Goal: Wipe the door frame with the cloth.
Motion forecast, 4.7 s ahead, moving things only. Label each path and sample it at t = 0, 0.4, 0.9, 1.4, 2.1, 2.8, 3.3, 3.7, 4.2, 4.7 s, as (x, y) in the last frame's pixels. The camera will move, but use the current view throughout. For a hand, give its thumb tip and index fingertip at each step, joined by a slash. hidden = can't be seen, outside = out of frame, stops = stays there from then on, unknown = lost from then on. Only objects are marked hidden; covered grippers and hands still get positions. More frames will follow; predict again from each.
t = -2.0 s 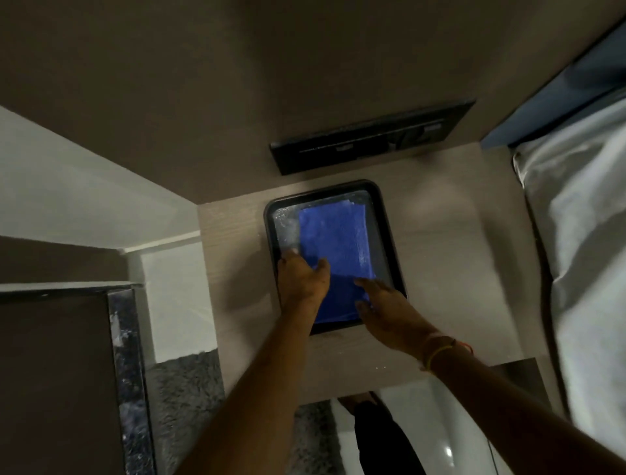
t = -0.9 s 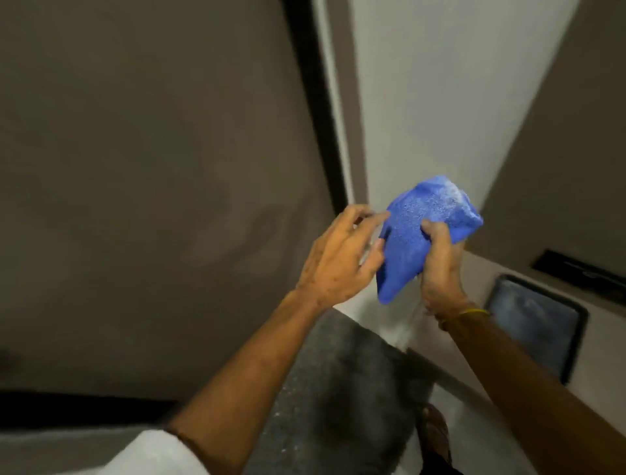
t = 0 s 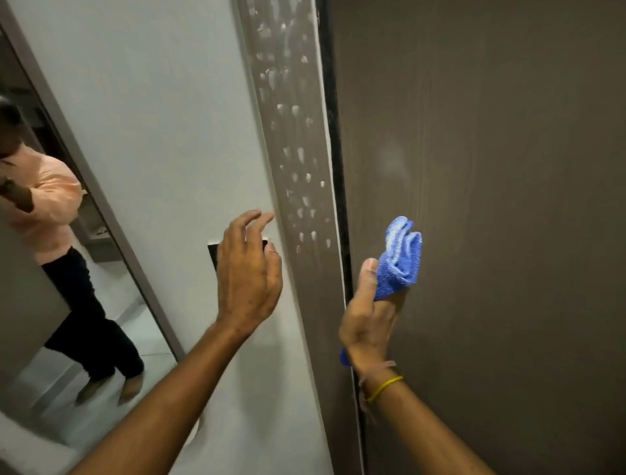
blue cloth: (393, 272) (323, 252) (333, 248) (324, 184) (315, 138) (310, 66) (311, 76) (307, 47) (301, 25) (302, 13)
left hand: (267, 243)/(266, 213) (255, 185)/(238, 137) (257, 173)/(238, 127) (262, 160)/(238, 109) (264, 159)/(239, 107) (249, 89)/(209, 34) (249, 87)/(207, 31) (246, 86)/(208, 33) (243, 86)/(209, 36) (242, 94)/(211, 39)
right hand: (372, 261)/(386, 245) (290, 226)/(351, 216) (287, 232)/(344, 210) (279, 157)/(339, 130) (263, 102)/(326, 70) (246, 22)/outside (252, 41)/outside (242, 14)/outside outside outside

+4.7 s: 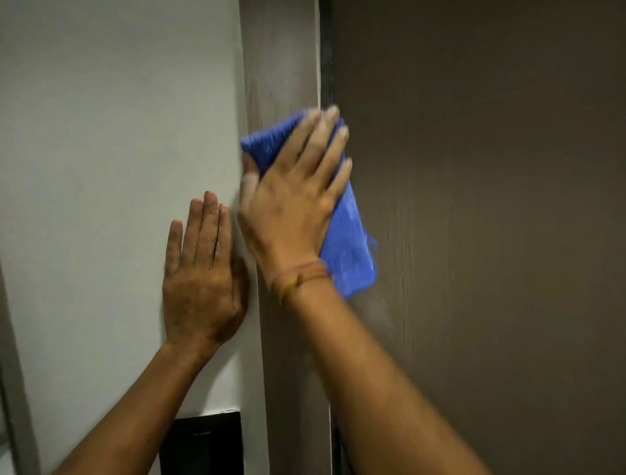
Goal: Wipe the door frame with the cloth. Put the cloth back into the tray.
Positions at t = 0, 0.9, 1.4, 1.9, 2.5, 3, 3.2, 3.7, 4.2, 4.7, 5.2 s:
blue cloth: (315, 201) (312, 178) (316, 233) (318, 240) (315, 193) (316, 193) (319, 269) (318, 292) (325, 257) outside hidden
left hand: (238, 252)/(216, 203) (234, 252)/(214, 205) (234, 254)/(215, 206) (234, 252)/(217, 206) (232, 256)/(215, 207) (231, 259)/(216, 208) (234, 255)/(216, 207) (233, 257)/(216, 211) (233, 262)/(220, 216) outside unknown
right hand: (249, 158)/(319, 123) (245, 130)/(313, 92) (251, 193)/(311, 153) (251, 200)/(310, 159) (248, 152)/(314, 110) (248, 148)/(312, 103) (257, 233)/(314, 188) (255, 253)/(315, 211) (333, 173)/(361, 160) (588, 393)/(567, 431) unknown

